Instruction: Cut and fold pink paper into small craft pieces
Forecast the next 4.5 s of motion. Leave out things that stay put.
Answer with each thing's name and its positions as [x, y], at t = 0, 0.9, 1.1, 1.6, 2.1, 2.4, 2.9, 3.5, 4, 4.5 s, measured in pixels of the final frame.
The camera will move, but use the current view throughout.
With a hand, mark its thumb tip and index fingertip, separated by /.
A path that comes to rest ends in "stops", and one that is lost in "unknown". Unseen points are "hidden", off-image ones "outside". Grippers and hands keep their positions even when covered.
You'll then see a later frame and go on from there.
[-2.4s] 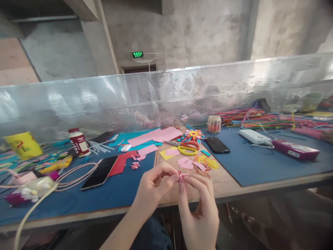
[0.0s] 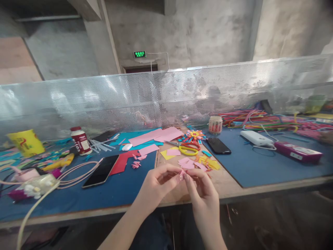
left hand: [182, 178]/[183, 173] [178, 177]/[180, 172] [180, 177]/[181, 172] [180, 171]/[183, 164] [178, 171]/[181, 165] [176, 171]/[179, 164] [177, 173]/[179, 166] [177, 174]/[179, 166] [178, 175]/[179, 167] [179, 178]/[179, 167]
right hand: [187, 179]/[186, 175] [187, 181]/[185, 175] [188, 183]/[185, 176] [188, 166]/[183, 174] [191, 166]/[182, 172] [191, 170]/[184, 172] [185, 169]/[186, 177] [184, 171]/[182, 177] stops

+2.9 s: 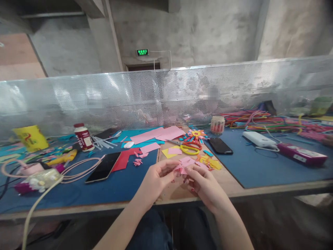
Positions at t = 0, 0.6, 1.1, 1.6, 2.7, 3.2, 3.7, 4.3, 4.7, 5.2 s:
right hand: [187, 168]/[188, 175] [185, 170]/[184, 175] [185, 170]/[184, 175] [185, 171]/[183, 175] [184, 170]/[183, 176] [184, 171]/[183, 179] [184, 172]/[182, 180] [184, 172]/[180, 179] [185, 171]/[181, 179] [184, 170]/[183, 180]

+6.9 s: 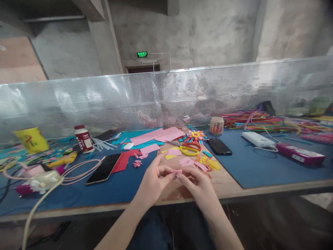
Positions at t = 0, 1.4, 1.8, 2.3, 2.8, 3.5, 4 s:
small folded pink paper: [178, 173] [182, 178] [181, 176] [181, 174] [176, 176] [173, 175] [170, 176]
left hand: [178, 172]/[169, 153] [182, 178]/[172, 152] [179, 174]/[185, 158] [179, 172]/[181, 175] [177, 174]/[178, 176] [172, 171]/[174, 175] [171, 171]/[174, 175]
right hand: [180, 174]/[176, 173] [182, 172]/[181, 176] [185, 167]/[187, 182] [181, 174]/[182, 185] [180, 174]/[182, 184] [180, 174]/[175, 172] [180, 180]/[172, 175]

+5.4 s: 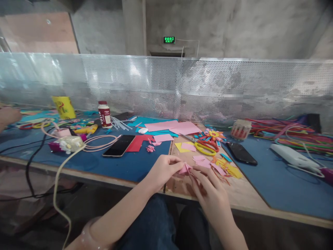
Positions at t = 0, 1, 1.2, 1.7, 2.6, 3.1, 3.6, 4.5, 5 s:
small folded pink paper: [185, 169] [185, 169] [186, 170] [187, 171] [185, 172] [186, 172] [187, 172] [189, 174] [190, 175]
left hand: [185, 164]/[185, 172] [186, 167]/[188, 169] [186, 167]/[189, 169] [189, 169]/[190, 172] [189, 169]/[189, 174] [189, 170]/[190, 176] [191, 171]/[191, 174] [194, 177]/[192, 163] [194, 179]/[190, 164]
right hand: [196, 180]/[188, 170] [196, 181]/[188, 172] [199, 180]/[191, 172] [199, 179]/[194, 175] [194, 183]/[189, 175] [192, 184]/[187, 179] [193, 185]/[185, 178] [193, 171]/[187, 173] [192, 172]/[188, 175]

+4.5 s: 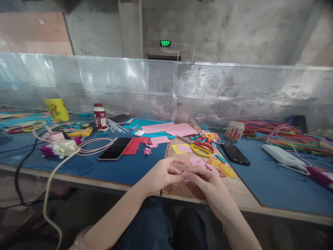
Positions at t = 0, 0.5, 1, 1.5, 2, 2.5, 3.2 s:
left hand: [190, 178]/[188, 165] [189, 180]/[186, 166] [189, 180]/[187, 166] [188, 180]/[186, 168] [188, 177]/[185, 171] [185, 170]/[185, 170] [186, 170]/[186, 172]

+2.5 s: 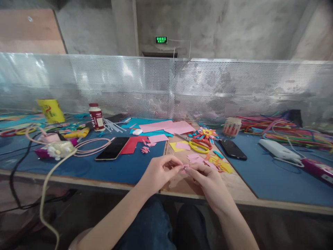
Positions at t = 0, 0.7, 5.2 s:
left hand: [183, 167]/[183, 167] [184, 167]/[184, 169] [178, 165]/[177, 163]
right hand: [187, 168]/[183, 170] [188, 167]/[186, 175] [185, 192]/[184, 165]

